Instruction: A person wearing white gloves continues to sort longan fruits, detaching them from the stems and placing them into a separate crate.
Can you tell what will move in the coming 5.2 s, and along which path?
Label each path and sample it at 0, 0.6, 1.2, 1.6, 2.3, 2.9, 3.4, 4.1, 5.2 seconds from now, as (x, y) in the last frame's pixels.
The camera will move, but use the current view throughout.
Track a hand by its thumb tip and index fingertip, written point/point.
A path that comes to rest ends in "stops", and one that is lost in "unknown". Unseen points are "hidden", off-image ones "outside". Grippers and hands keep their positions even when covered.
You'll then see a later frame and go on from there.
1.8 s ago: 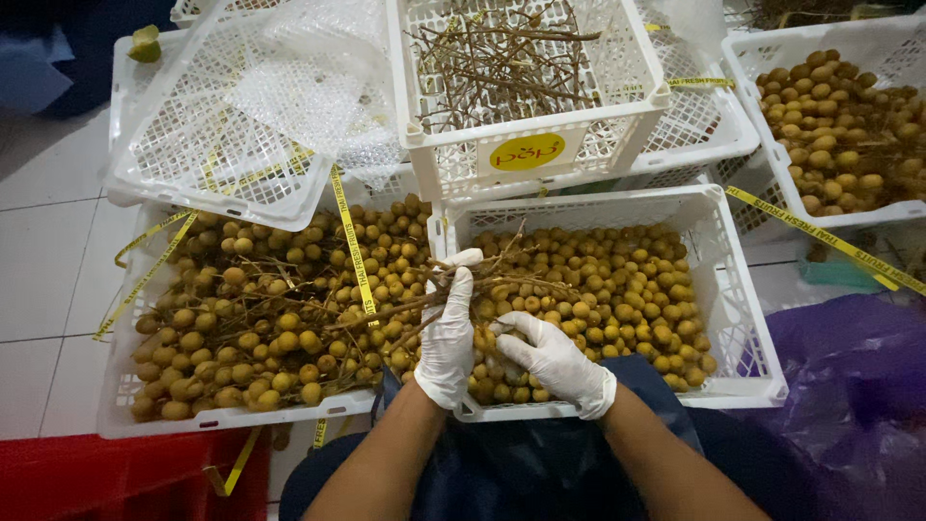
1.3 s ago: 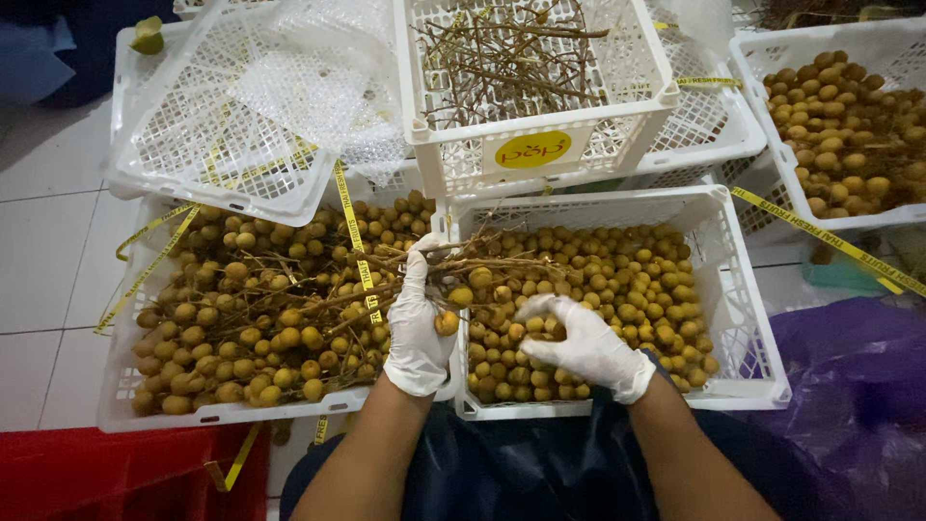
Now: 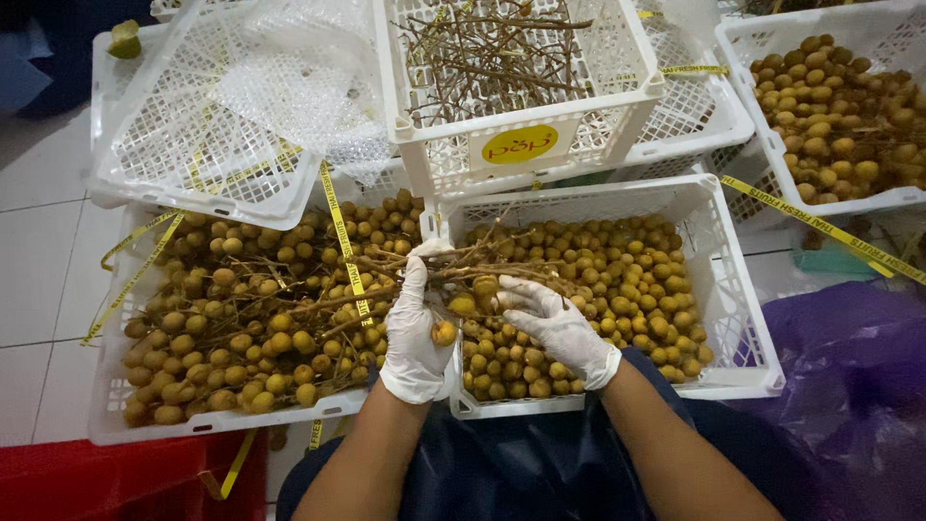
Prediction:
bundle of longan stems: (441, 278) (448, 277) (480, 296) (477, 291) (452, 282) (437, 271) (483, 292) (462, 283) (467, 286)
left hand: (420, 236)/(446, 242) (434, 235)/(446, 243) (460, 249)/(475, 261) (460, 245)/(478, 261) (442, 234)/(467, 255) (413, 236)/(448, 244) (469, 231)/(486, 241) (440, 251)/(471, 246) (431, 265)/(453, 247)
right hand: (501, 314)/(498, 282) (519, 312)/(516, 298) (503, 296)/(511, 278) (497, 285)/(515, 271) (548, 309)/(540, 270) (502, 366)/(495, 354) (490, 315)/(508, 293) (508, 328)/(492, 305) (472, 334)/(487, 328)

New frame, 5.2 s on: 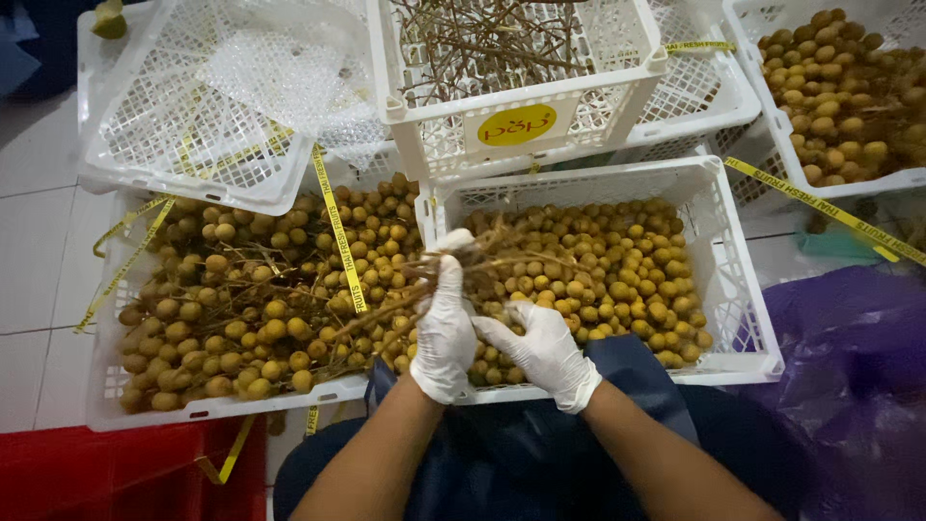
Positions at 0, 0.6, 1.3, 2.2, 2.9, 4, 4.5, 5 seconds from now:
bundle of longan stems: (463, 272) (455, 279) (480, 286) (471, 280) (398, 251) outside (503, 28) (503, 28)
left hand: (426, 251)/(449, 232) (401, 248)/(433, 236) (425, 247)/(459, 242) (444, 224)/(471, 248) (345, 237)/(372, 224) outside (440, 55)/outside (301, 252)/(303, 234)
right hand: (469, 320)/(484, 314) (538, 269)/(509, 279) (535, 315)/(497, 297) (502, 298)/(500, 284) (538, 283)/(522, 270) (515, 341)/(505, 337) (552, 289)/(537, 281) outside

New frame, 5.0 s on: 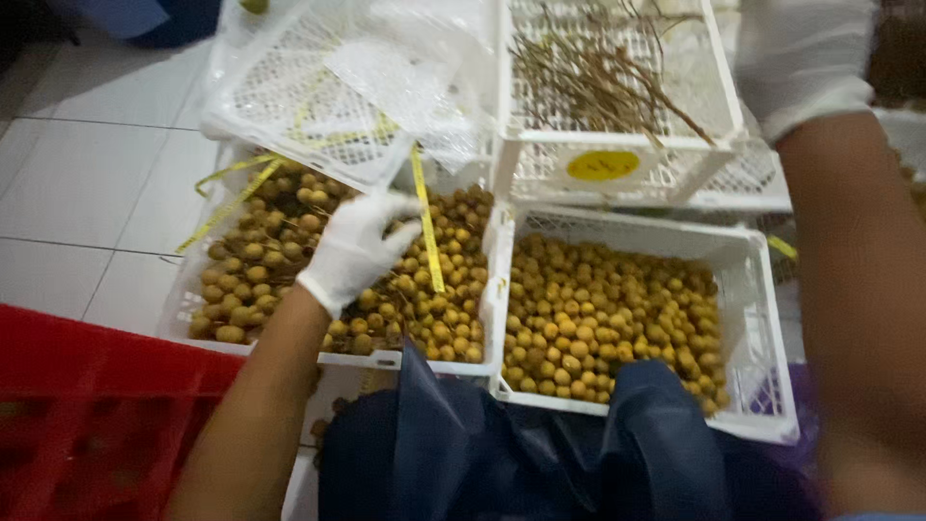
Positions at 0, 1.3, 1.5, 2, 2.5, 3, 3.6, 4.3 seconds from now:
forked longan branch: hidden (292, 200) (290, 148) (520, 254) (520, 269) (585, 299) (585, 317) (596, 317)
left hand: (417, 225)/(422, 210) (272, 160)/(289, 186) (233, 81)/(254, 102) (487, 202)/(510, 215) (485, 226)/(492, 238) (563, 259)/(577, 276) (587, 285)/(596, 298) (591, 290)/(600, 302)
right hand: (751, 18)/(757, 18) (590, 319)/(587, 305) (599, 322)/(597, 309) (586, 336)/(603, 275) (578, 328)/(580, 304) (664, 320)/(667, 266) (620, 324)/(618, 306) (643, 325)/(641, 298)

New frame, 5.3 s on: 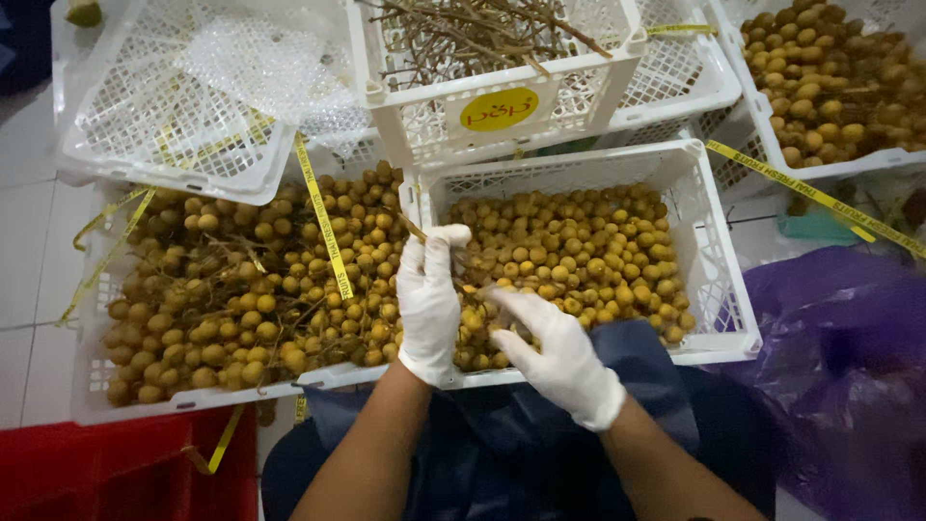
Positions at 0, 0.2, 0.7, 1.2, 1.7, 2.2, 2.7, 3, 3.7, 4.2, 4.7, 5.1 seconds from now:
forked longan branch: (466, 268) (508, 274) (487, 264) (469, 261) (460, 253) (443, 237) (406, 239) (415, 254) (399, 238) (398, 234) (437, 245) (445, 259)
left hand: (440, 229)/(461, 229) (481, 242)/(496, 244) (469, 230)/(483, 244) (446, 214)/(463, 226) (432, 209)/(453, 215) (396, 211)/(426, 218) (352, 202)/(386, 207) (377, 214)/(405, 225) (340, 222)/(374, 216) (324, 220)/(361, 215) (393, 217)/(411, 236) (414, 236)/(448, 239)
right hand: (494, 332)/(484, 292) (500, 298)/(503, 269) (511, 326)/(498, 299) (501, 328)/(484, 305) (506, 311)/(494, 289) (537, 272)/(531, 251) (489, 330)/(475, 316) (510, 277)/(503, 285) (564, 242)/(542, 247) (558, 268)/(555, 273) (480, 344)/(459, 288) (499, 296)/(488, 306)

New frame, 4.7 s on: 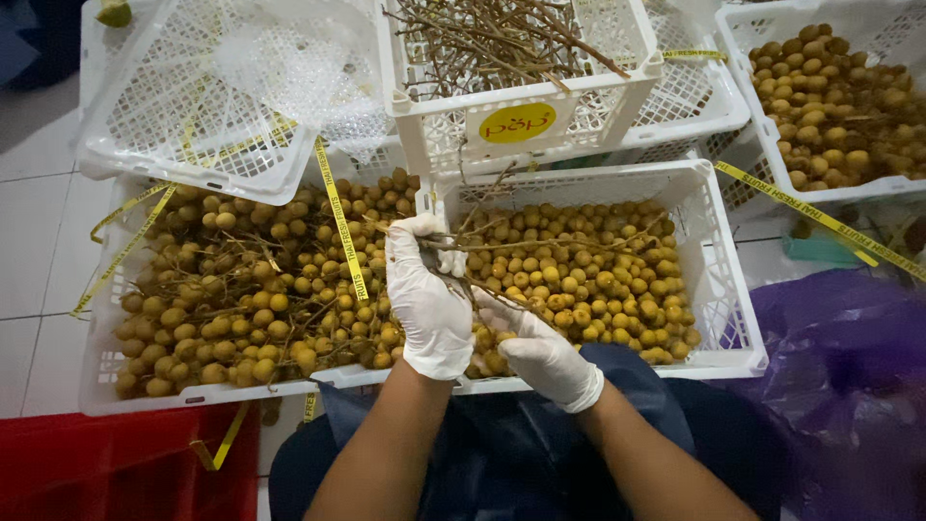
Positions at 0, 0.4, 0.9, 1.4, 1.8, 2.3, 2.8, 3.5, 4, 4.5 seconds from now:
forked longan branch: (460, 249) (467, 263) (520, 303) (457, 196) outside hidden hidden hidden hidden hidden
small longan twig: hidden hidden hidden hidden hidden hidden hidden hidden (491, 302) (511, 297)
left hand: (419, 220)/(436, 238) (437, 239)/(470, 243) (492, 298)/(526, 282) (430, 173)/(438, 182) outside (551, 11)/(518, 16) (329, 146)/(327, 154) (389, 294)/(383, 295) (491, 325)/(482, 333) (493, 289)/(491, 289)
right hand: (495, 348)/(474, 293) (512, 304)/(500, 313) (505, 306)/(483, 311) (518, 295)/(523, 313) (533, 271)/(535, 261) (525, 276)/(524, 264) (520, 286)/(520, 276) (522, 278)/(518, 277) (499, 315)/(488, 287) (527, 323)/(509, 307)

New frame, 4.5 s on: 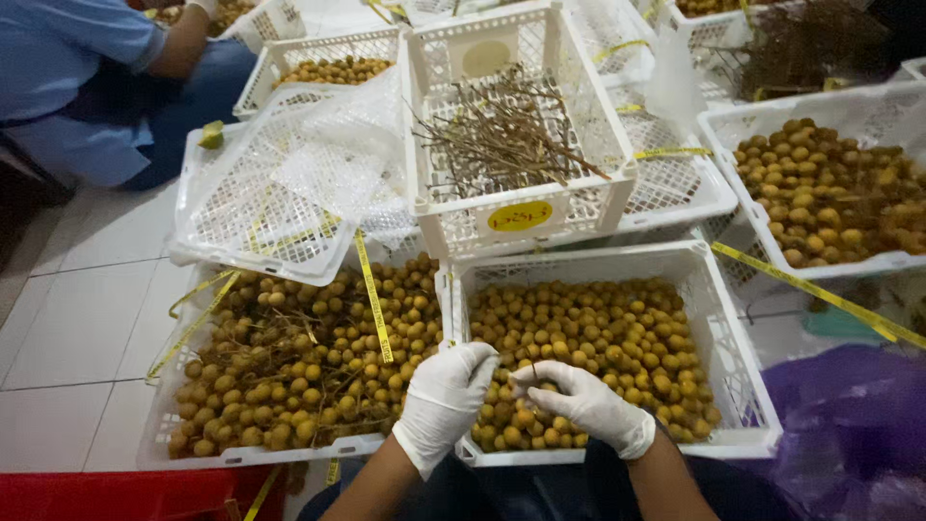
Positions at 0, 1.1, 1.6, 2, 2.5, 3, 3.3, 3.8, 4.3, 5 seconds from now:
longan cluster with fruit: hidden hidden hidden (320, 401) (287, 393) (249, 369) (339, 324) (381, 342) (364, 344) (348, 340)
left hand: (495, 361)/(494, 361) (453, 138)/(450, 139) (381, 431)/(367, 400) (335, 380)/(335, 387) (255, 371)/(257, 374) (176, 320)/(199, 339) (262, 282)/(279, 290) (353, 290)/(352, 284) (309, 293)/(304, 280) (324, 310)/(318, 306)
right hand: (531, 394)/(515, 379) (599, 322)/(574, 317) (564, 327)/(555, 326) (552, 335)/(547, 333) (539, 345)/(537, 343) (541, 345)/(537, 341) (539, 345)/(536, 342) (482, 362)/(481, 344) (403, 306)/(400, 300) (361, 238)/(358, 235)

